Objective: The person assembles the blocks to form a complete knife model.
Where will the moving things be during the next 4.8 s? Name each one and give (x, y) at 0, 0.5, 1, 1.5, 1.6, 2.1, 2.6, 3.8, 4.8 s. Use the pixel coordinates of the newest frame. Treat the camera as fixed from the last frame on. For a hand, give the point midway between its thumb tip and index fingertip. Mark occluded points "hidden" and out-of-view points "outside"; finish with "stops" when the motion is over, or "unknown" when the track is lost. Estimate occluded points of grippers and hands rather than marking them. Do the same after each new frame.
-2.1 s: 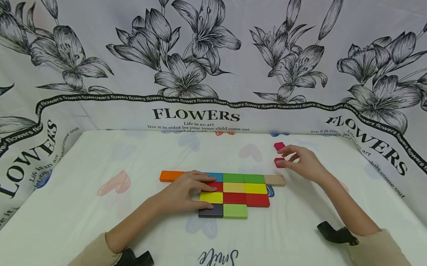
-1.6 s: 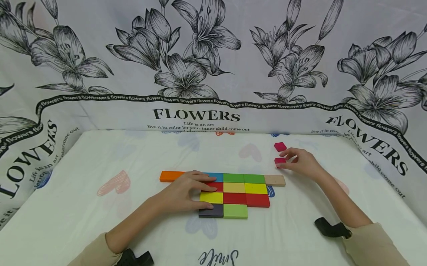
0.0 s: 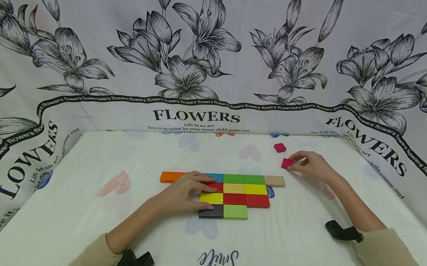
small magenta square block: (287, 163) (285, 171) (279, 179) (275, 185) (274, 185) (272, 188) stops
right hand: (285, 165) (284, 173) (278, 181) (274, 188) (273, 188) (271, 191) (269, 193) (281, 174) (278, 148)

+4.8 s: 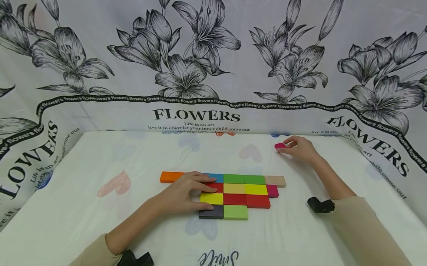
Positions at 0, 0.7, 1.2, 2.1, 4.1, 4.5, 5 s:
small magenta square block: (280, 147) (282, 148) (282, 152) (276, 168) (255, 210) stops
right hand: (278, 147) (279, 149) (279, 153) (274, 170) (250, 214) stops

